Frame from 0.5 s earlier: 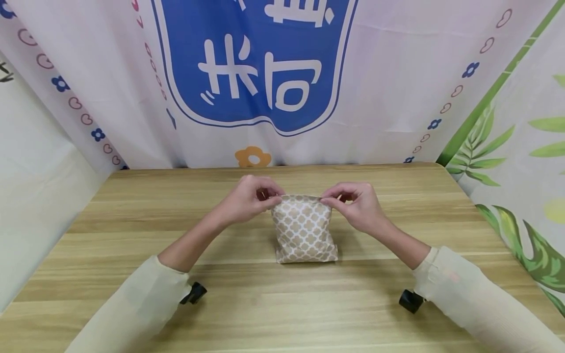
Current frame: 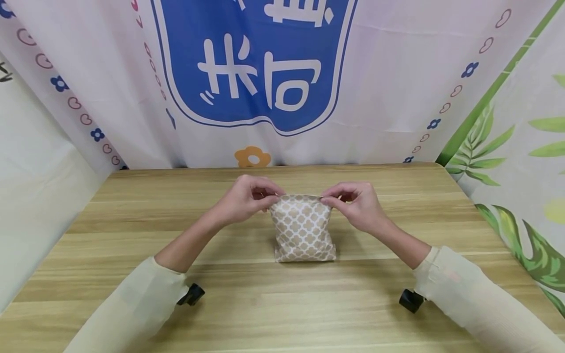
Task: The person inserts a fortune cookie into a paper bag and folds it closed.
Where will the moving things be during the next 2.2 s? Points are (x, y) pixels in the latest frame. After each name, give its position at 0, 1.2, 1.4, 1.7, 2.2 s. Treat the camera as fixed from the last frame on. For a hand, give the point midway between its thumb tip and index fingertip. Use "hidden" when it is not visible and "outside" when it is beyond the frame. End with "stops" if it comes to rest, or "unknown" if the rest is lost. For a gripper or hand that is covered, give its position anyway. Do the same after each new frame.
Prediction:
tan and white patterned paper bag: (303, 229) (301, 247) (301, 249) (301, 250) hidden
left hand: (274, 198) (274, 212) (274, 215) (274, 218) unknown
right hand: (315, 200) (314, 214) (312, 217) (311, 219) unknown

